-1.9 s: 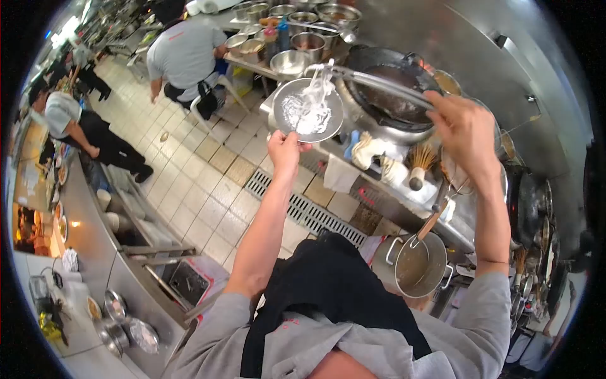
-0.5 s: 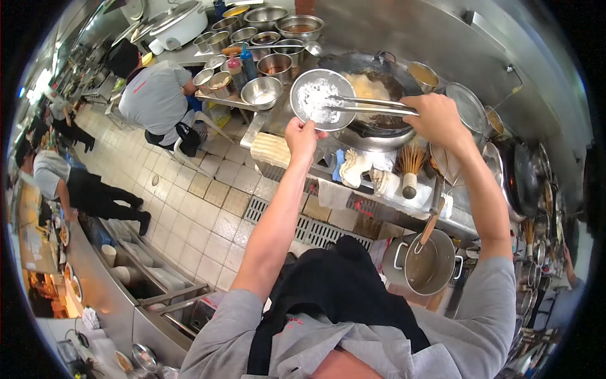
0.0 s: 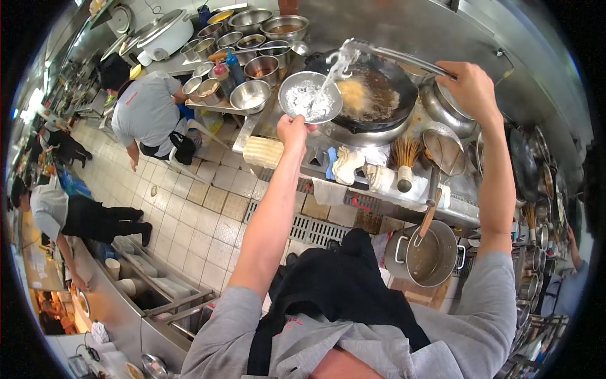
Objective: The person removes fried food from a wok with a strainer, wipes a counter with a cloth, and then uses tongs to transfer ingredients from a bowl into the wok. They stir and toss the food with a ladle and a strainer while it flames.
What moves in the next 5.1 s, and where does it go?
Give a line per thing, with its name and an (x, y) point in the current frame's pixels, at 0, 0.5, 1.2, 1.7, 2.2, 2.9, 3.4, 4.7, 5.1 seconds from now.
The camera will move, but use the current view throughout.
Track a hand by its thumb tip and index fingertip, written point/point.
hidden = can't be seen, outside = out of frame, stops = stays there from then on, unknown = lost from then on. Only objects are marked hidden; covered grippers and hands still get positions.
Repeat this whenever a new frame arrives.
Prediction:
long metal tongs: (405, 59) (419, 68) (397, 92) (391, 64) (375, 104) (371, 72) (384, 83) (267, 253) (245, 299)
shallow metal plate with flour: (311, 98) (306, 98) (344, 98) (326, 101) (334, 100) (318, 107) (325, 102) outside outside
flour-coated food strip: (339, 64) (385, 82) hidden hidden hidden hidden hidden hidden hidden
flour-coated food strip: hidden hidden (344, 83) (365, 66) hidden hidden hidden hidden hidden
left hand: (302, 117)/(303, 117) (297, 116)/(297, 115) (320, 118)/(320, 118) (309, 121)/(309, 120) (317, 122)/(317, 123) (303, 127)/(302, 127) (305, 126)/(304, 124) outside outside
right hand: (443, 78)/(442, 63) (443, 83)/(445, 77) (426, 108)/(424, 97) (418, 77)/(419, 76) (407, 117)/(406, 105) (398, 91)/(398, 83) (420, 102)/(418, 90) (300, 275)/(302, 260) (277, 315)/(277, 300)

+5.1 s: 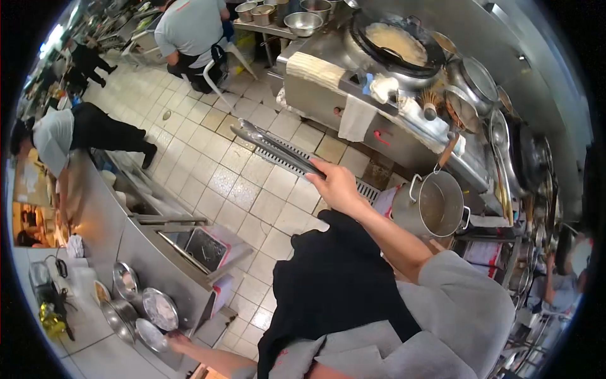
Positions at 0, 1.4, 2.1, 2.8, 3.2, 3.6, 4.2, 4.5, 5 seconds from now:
long metal tongs: (281, 152) (430, 76) (456, 45) (452, 40) (462, 27) (442, 17) (443, 54) (447, 47) (468, 34)
shallow metal plate with flour: (151, 334) (175, 304) stops
flour-coated metal bowl: (160, 309) (380, 57) (392, 43) (387, 43) (385, 45) (385, 50) (401, 41) (396, 42) (394, 38)
flour-coated food strip: hidden hidden hidden (412, 31) (439, 23) hidden hidden hidden hidden
left hand: (163, 333)/(168, 331) (366, 76)/(363, 77) (382, 55)/(377, 56) (378, 56)/(374, 58) (376, 58)/(372, 60) (376, 64)/(373, 66) (393, 58)/(390, 61) (390, 59)/(387, 60) (390, 52)/(386, 54)
right hand: (313, 175)/(315, 162) (456, 94)/(453, 86) (480, 68)/(479, 61) (480, 55)/(475, 48) (485, 36)/(481, 33) (458, 30)/(459, 30) (469, 69)/(466, 64) (471, 64)/(468, 58) (488, 53)/(487, 48)

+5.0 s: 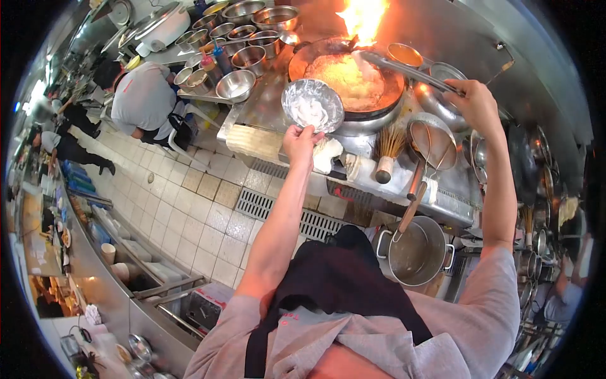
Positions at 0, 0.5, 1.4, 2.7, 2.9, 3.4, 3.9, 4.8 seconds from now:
long metal tongs: (412, 72) (396, 64) (408, 84) (403, 96) (413, 78) (396, 94) (380, 136) (393, 69)
flour-coated metal bowl: (312, 106) (305, 122) (309, 123) (314, 122) (307, 123) (304, 126) (328, 126) (301, 129)
flour-coated food strip: hidden hidden hidden (337, 92) (370, 83) hidden hidden hidden
left hand: (312, 126)/(306, 131) (303, 142)/(298, 147) (304, 143)/(298, 146) (309, 141)/(303, 145) (303, 141)/(297, 145) (298, 146)/(292, 151) (313, 151)/(309, 154) (296, 150)/(292, 155)
right hand: (446, 97)/(446, 85) (422, 86)/(424, 77) (444, 106)/(443, 94) (443, 121)/(443, 106) (444, 98)/(444, 87) (429, 115)/(430, 101) (421, 156)/(419, 139) (421, 95)/(424, 85)

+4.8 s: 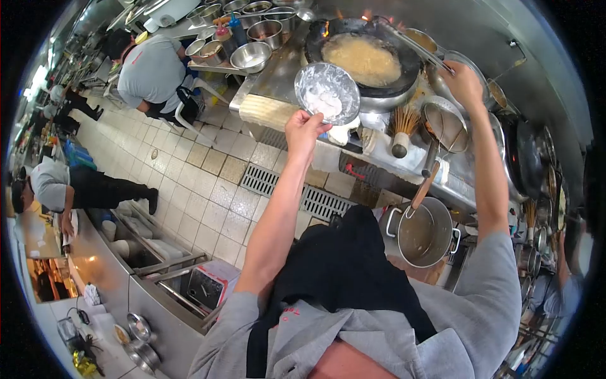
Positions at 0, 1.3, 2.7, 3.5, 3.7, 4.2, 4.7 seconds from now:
long metal tongs: (418, 46) (417, 68) (388, 24) (412, 45) (394, 33) (415, 73) (459, 108)
flour-coated metal bowl: (327, 94) (328, 78) (314, 90) (323, 74) (322, 75) (329, 73) (335, 72)
left hand: (320, 114)/(316, 118) (324, 95)/(317, 100) (308, 109)/(302, 113) (319, 92)/(312, 96) (315, 96)/(308, 100) (322, 100)/(316, 104) (325, 99)/(320, 101)
right hand: (443, 73)/(445, 64) (444, 82)/(445, 74) (413, 44)/(417, 38) (446, 64)/(445, 55) (419, 46)/(421, 43) (445, 102)/(448, 91) (463, 134)/(468, 131)

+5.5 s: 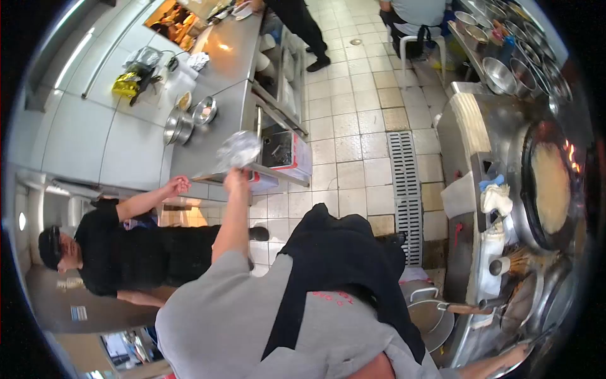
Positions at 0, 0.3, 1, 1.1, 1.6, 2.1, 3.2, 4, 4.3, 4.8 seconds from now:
flour-coated metal bowl: (240, 151) (193, 177) hidden hidden hidden hidden hidden hidden hidden hidden
left hand: (237, 166)/(236, 165) (198, 181)/(201, 179) (210, 177)/(218, 177) (220, 173)/(228, 173) (277, 182)/(282, 179) (315, 244)/(318, 225) outside outside outside outside
right hand: (524, 350)/(522, 351) (447, 375)/(445, 378) (385, 307)/(396, 313) (386, 307)/(403, 314) (267, 327)/(270, 330) (303, 351)/(308, 356) outside outside outside outside

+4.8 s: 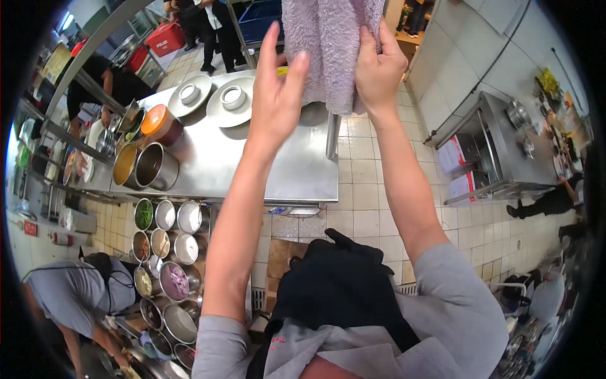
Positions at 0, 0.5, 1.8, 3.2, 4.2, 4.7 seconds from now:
lavender towel: (331, 49) (358, 27) (343, 26) (364, 10) stops
left hand: (304, 60)/(284, 34) (376, 65)/(363, 51) (353, 96)/(335, 79) (361, 110)/(342, 99) stops
right hand: (362, 29)/(369, 12) (362, 120)/(363, 99) (376, 308)/(379, 309) (346, 5)/(330, 3) stops

